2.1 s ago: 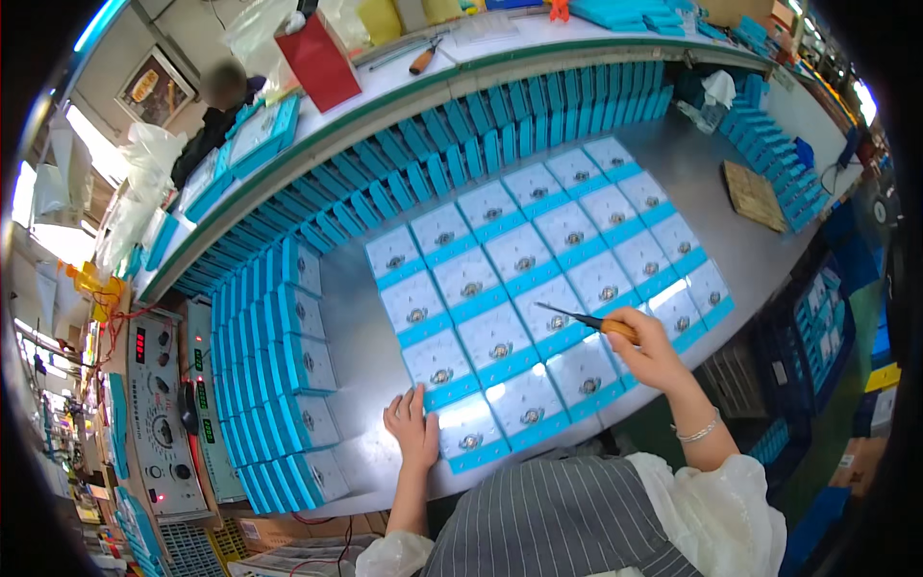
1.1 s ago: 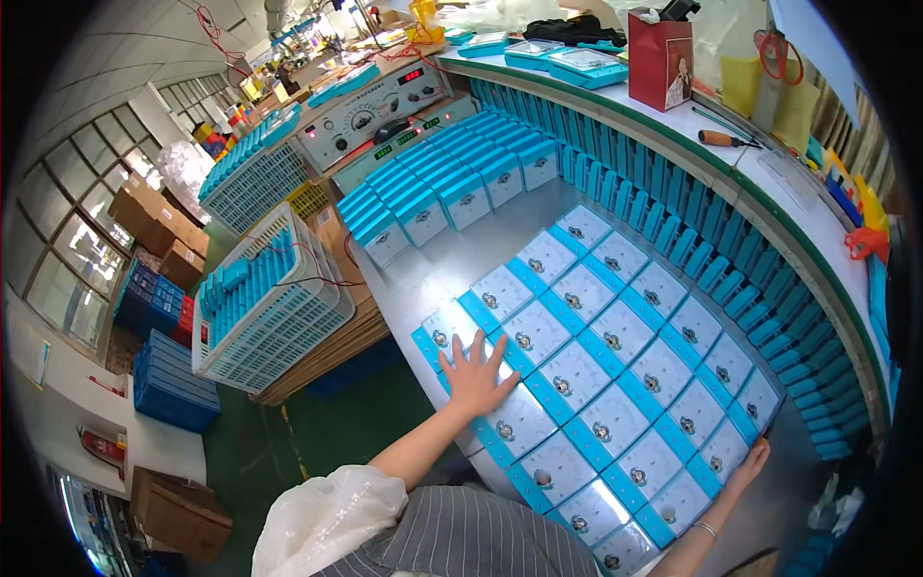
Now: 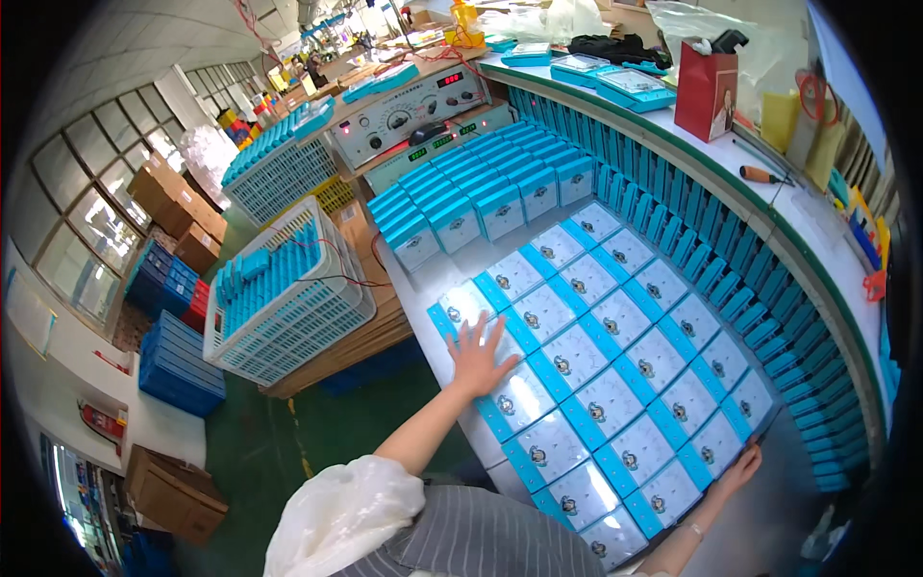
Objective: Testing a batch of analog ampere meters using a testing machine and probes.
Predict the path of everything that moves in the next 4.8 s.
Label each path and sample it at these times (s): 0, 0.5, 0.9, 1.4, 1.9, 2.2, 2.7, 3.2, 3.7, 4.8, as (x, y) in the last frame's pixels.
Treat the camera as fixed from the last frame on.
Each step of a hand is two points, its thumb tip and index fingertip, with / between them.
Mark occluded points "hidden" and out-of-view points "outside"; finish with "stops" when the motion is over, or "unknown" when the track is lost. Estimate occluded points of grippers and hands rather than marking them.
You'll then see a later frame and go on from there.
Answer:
orange-handled screwdriver: (756, 439) (727, 521) hidden hidden hidden hidden hidden hidden hidden hidden
left hand: (518, 359)/(502, 320) (412, 434)/(400, 418) (416, 395)/(411, 392) (358, 262)/(361, 249) (267, 194)/(265, 200) (235, 195)/(230, 195) (310, 211)/(309, 209) (352, 208)/(352, 204) (412, 162)/(405, 139) (419, 152)/(420, 149)
right hand: (753, 451)/(753, 442) (726, 525)/(727, 522) (752, 520)/(761, 528) (526, 294)/(527, 282) (465, 275)/(463, 270) (400, 230)/(397, 222) (365, 245)/(361, 239) (399, 214)/(398, 204) (428, 172)/(435, 155) (435, 134)/(470, 128)

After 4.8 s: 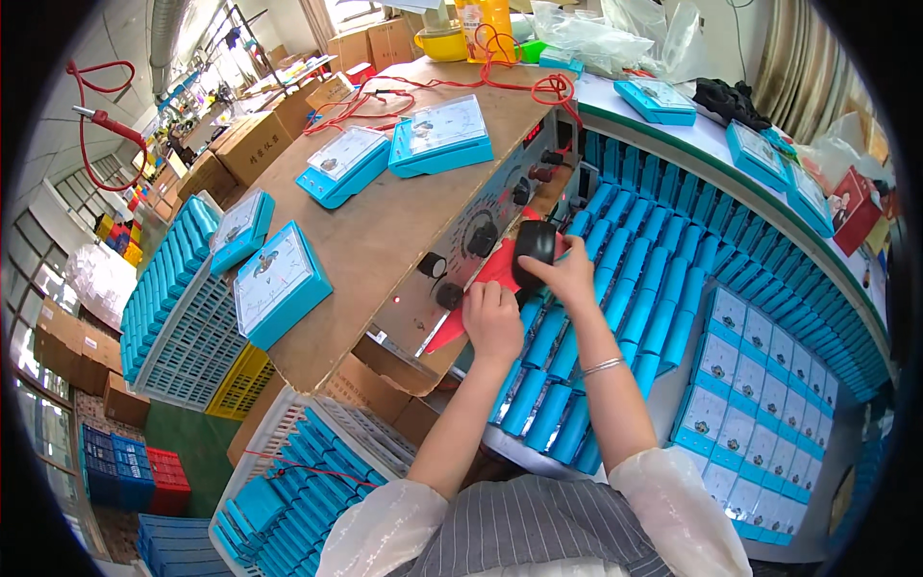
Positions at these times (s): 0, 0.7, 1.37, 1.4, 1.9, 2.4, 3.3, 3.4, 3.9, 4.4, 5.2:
black wired computer mouse: (534, 254) (665, 270) (640, 239) (641, 239) (646, 226) (619, 241) (615, 321) (620, 326) (591, 405) (617, 395) (652, 394)
cardboard sheet with one red printed side: (483, 286) (557, 333) (630, 450) (635, 442) (592, 438) (605, 363) (594, 365) (596, 366) (609, 369) (604, 364) (612, 384)
left hand: (506, 300)/(506, 295) (589, 436)/(587, 431) (505, 510)/(498, 516) (484, 494)/(474, 498) (488, 454)/(483, 454) (577, 417)/(574, 396) (563, 416)/(555, 408) (566, 422)/(560, 411) (575, 461)/(558, 446) (573, 422)/(551, 388) (562, 434)/(560, 407)
right hand: (524, 259)/(567, 232) (680, 267)/(677, 266) (681, 262)/(677, 265) (678, 259)/(673, 262) (658, 227)/(659, 216) (635, 238)/(634, 228) (635, 325)/(633, 305) (638, 331)/(638, 313) (612, 416)/(610, 383) (636, 409)/(638, 375) (675, 385)/(683, 362)

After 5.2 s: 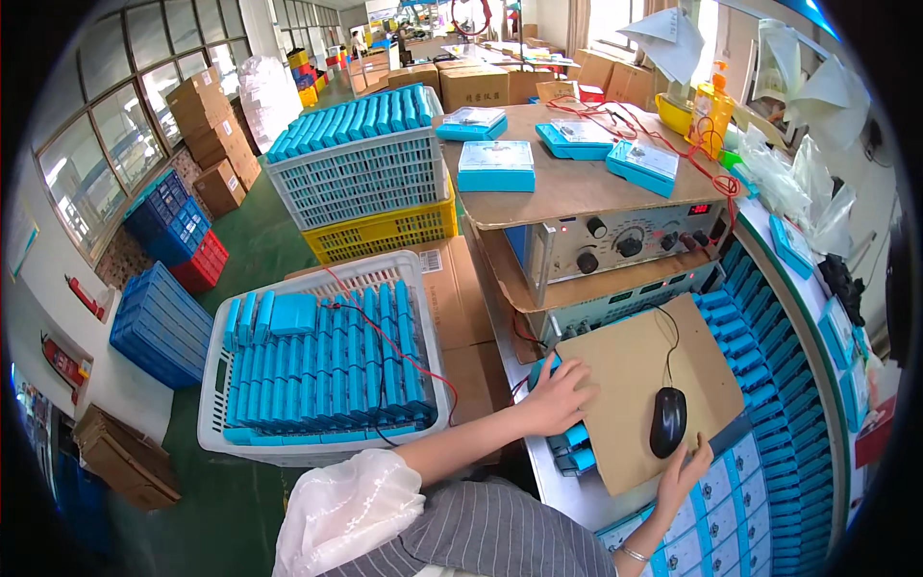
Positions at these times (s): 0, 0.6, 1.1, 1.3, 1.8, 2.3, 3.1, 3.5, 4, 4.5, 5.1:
red alligator clip probe with black lead: (333, 306) (333, 306) (333, 306) (333, 306) (348, 308) (329, 304) (298, 345) (325, 295) (406, 355) (837, 406) (788, 383)
black alligator clip probe with red lead: hidden hidden hidden hidden (370, 317) (348, 337) (378, 256) (561, 346) hidden hidden (800, 427)
left hand: (580, 413)/(595, 389) (483, 404)/(484, 390) (355, 355)/(357, 355) (353, 330)/(360, 332) (349, 301)/(359, 305) (326, 293)/(333, 297) (308, 354)/(311, 365) (313, 294)/(329, 304) (404, 353)/(471, 370) (815, 402)/(818, 401) (774, 383)/(768, 385)
right hand: (680, 445)/(696, 435) (596, 453)/(608, 439) (387, 373)/(386, 356) (370, 351)/(370, 332) (372, 323)/(378, 313) (348, 346)/(355, 348) (380, 258)/(367, 266) (549, 356)/(548, 334) unknown

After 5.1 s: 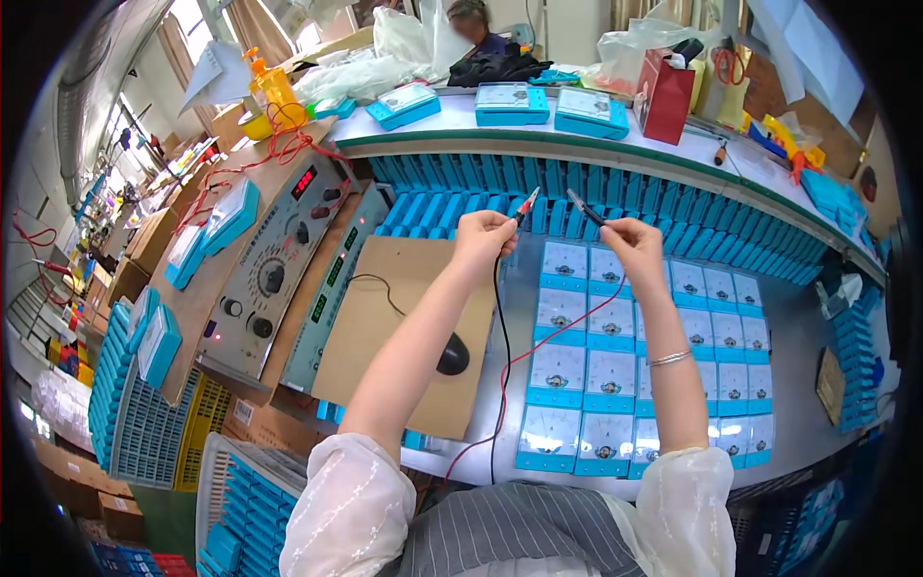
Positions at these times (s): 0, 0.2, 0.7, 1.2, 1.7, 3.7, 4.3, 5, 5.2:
red alligator clip probe with black lead: (524, 211) (541, 216) (585, 235) (578, 246) (537, 234) (185, 496) (497, 468) (596, 475) (595, 474)
black alligator clip probe with red lead: (590, 213) (585, 218) (620, 235) (620, 262) (590, 224) hidden (755, 466) (687, 448) (687, 448)
left hand: (517, 221)/(515, 227) (531, 228)/(529, 235) (577, 245)/(574, 248) (570, 250)/(567, 259) (526, 244)/(527, 249) (182, 504)/(204, 494) (508, 466)/(507, 465) (587, 472)/(617, 452) (586, 472)/(615, 452)
right hand: (602, 230)/(603, 227) (598, 231)/(597, 229) (637, 244)/(636, 245) (630, 258)/(631, 259) (603, 239)/(602, 239) unknown

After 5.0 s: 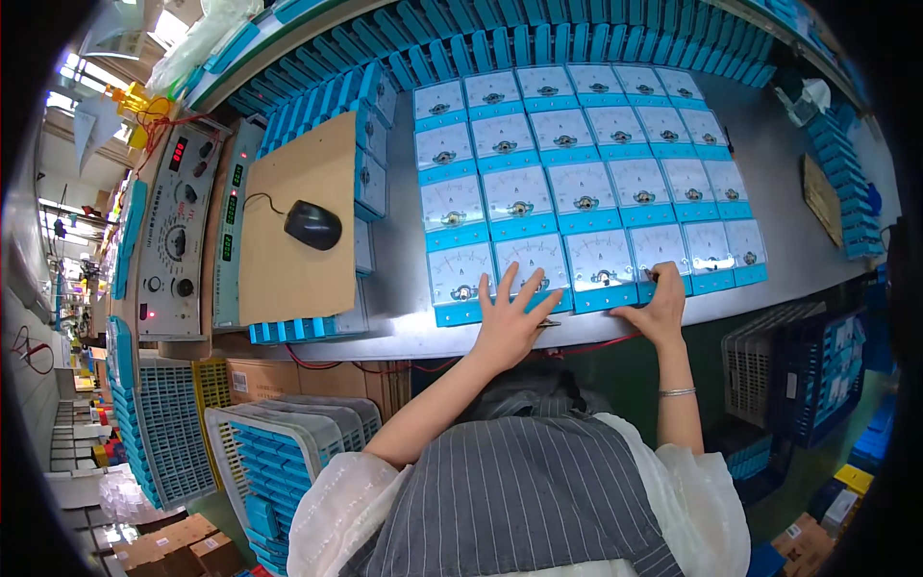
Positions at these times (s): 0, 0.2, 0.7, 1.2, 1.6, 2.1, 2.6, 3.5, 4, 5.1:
red alligator clip probe with black lead: (544, 325) (543, 324) (467, 311) (427, 330) (428, 332) (445, 332) (449, 329) (460, 348) stops
black alligator clip probe with red lead: (655, 277) (655, 277) (662, 294) (562, 316) (535, 325) (507, 328) (495, 323) (498, 332) stops
left hand: (536, 324)/(561, 293) (536, 324)/(560, 294) (483, 315)/(476, 316) (425, 337)/(425, 332) (430, 337)/(422, 333) (441, 339)/(437, 339) (444, 336)/(441, 339) (399, 330)/(383, 316) (308, 296)/(283, 285) (310, 303)/(302, 280)
right hand: (618, 308)/(655, 275) (616, 311)/(653, 276) (631, 302)/(659, 284) (555, 315)/(566, 313) (529, 327)/(538, 322) (510, 330)/(510, 321) (501, 328)/(503, 326) (563, 295)/(562, 278) (502, 223)/(490, 221) (273, 138)/(263, 151)

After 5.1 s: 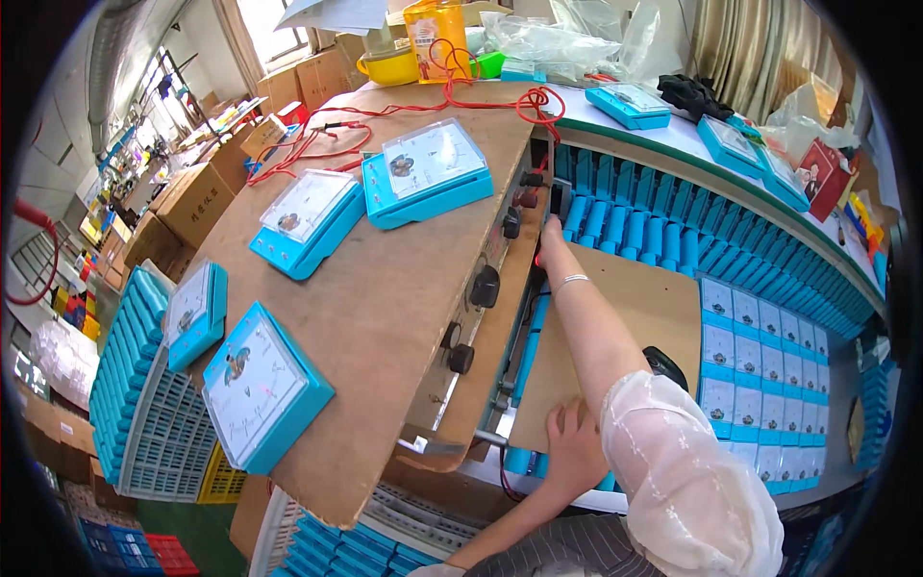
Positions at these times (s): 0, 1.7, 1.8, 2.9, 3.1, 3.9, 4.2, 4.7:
black wired computer mouse: (663, 369) (645, 363) (639, 361) (610, 361) stops
left hand: (614, 442)/(606, 413) (667, 378)/(656, 338) (659, 377)/(651, 339) (625, 363)/(623, 321) (618, 374)/(625, 339) (625, 368)/(626, 339) (633, 365)/(639, 336) (631, 367)/(630, 340)
right hand: (549, 212)/(520, 213) (822, 448)/(819, 438) (822, 452)/(820, 444) (799, 486)/(797, 492) stops

